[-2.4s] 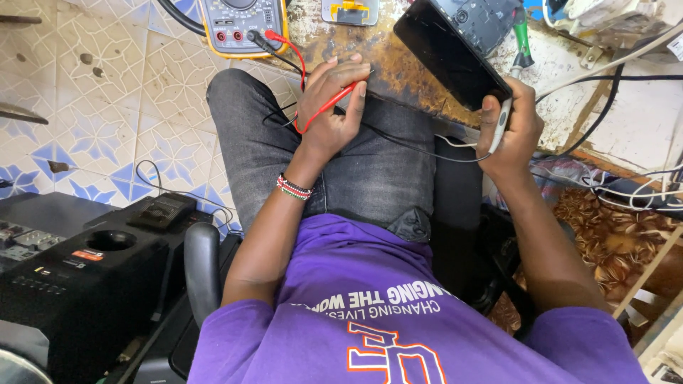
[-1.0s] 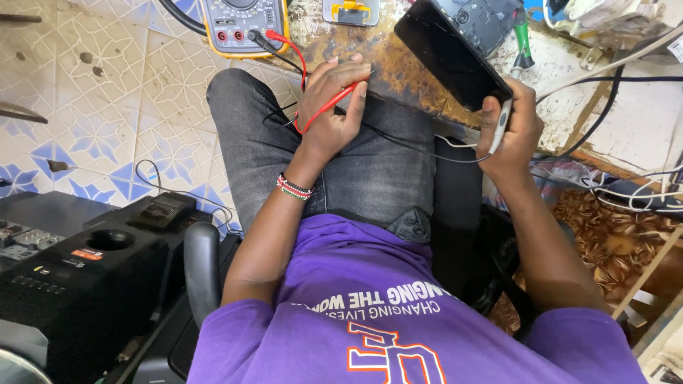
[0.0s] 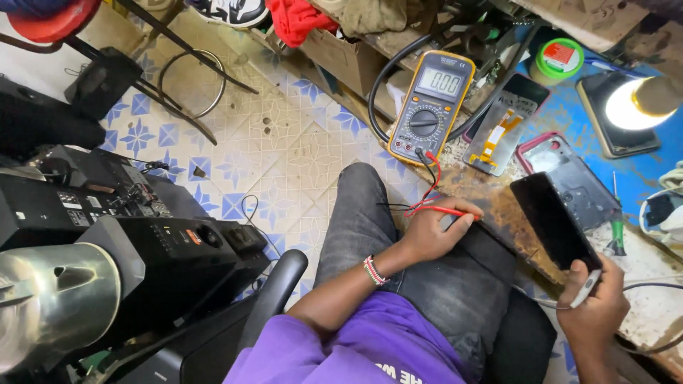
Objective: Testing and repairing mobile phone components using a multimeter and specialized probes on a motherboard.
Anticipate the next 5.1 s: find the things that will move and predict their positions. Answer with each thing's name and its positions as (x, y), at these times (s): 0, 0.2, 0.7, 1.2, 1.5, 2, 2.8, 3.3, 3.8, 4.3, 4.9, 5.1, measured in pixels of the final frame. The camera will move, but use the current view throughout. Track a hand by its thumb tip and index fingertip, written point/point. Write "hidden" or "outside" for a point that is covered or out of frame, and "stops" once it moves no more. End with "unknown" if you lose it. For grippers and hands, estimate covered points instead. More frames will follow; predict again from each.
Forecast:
opened smartphone with black screen: (554, 223) (550, 222) (543, 228) (533, 235) (519, 228) (507, 235) (515, 233) (510, 234) (508, 232) (494, 217) stops
red multimeter probe: (452, 212) (432, 238) (413, 259) hidden hidden hidden hidden hidden hidden hidden hidden hidden
grey multimeter probe: (586, 288) (576, 285) (591, 295) (585, 309) (563, 308) (549, 300) (568, 316) (559, 312) (555, 310) (577, 277) (567, 278) (563, 270)
left hand: (471, 216)/(480, 215) (445, 251)/(455, 248) (427, 264)/(393, 260) (502, 183)/(555, 198) (476, 167)/(560, 192) (471, 171)/(537, 204) (469, 175)/(563, 204) (475, 176)/(545, 211) (473, 177)/(544, 211) (461, 171)/(513, 195) stops
right hand: (580, 266)/(595, 254) (569, 263)/(588, 253) (572, 270)/(598, 258) (563, 280)/(559, 274) (538, 281)/(539, 271) (519, 299)/(540, 287) (535, 294)/(540, 282) (527, 291)/(530, 280) (522, 289)/(526, 275) (581, 279)/(561, 247) (558, 267)/(555, 250) (555, 264)/(552, 244)

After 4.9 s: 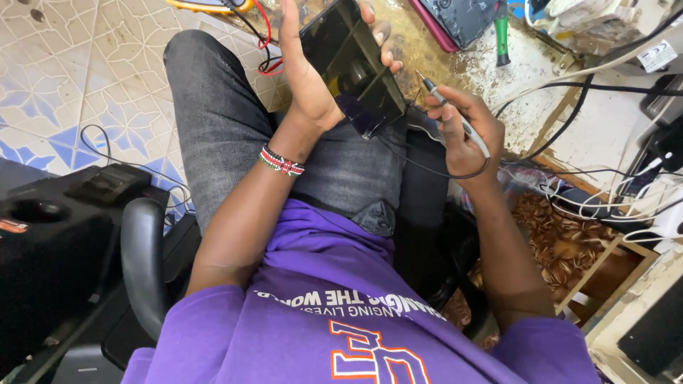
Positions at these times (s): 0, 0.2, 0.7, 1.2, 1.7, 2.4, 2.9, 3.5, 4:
opened smartphone with black screen: (352, 66) (352, 66) (353, 67) (353, 68) (351, 70) (348, 71) (371, 77) (367, 76) (375, 95)
grey multimeter probe: (457, 117) (451, 111) (445, 112) (447, 111) (446, 110) (347, 198) stops
left hand: (285, 2)/(368, 26) (286, 3)/(366, 26) (290, 4)/(370, 29) (294, 8)/(369, 30) (293, 9)/(368, 28) outside/(360, 16) (291, 1)/(381, 5) outside (328, 6)/(390, 29)
right hand: (446, 110)/(441, 88) (440, 110)/(437, 82) (433, 110)/(431, 82) (435, 107)/(434, 80) (432, 108)/(432, 81) (393, 153)/(390, 148) (404, 140)/(400, 130) (410, 139)/(405, 144) (376, 170)/(404, 106)

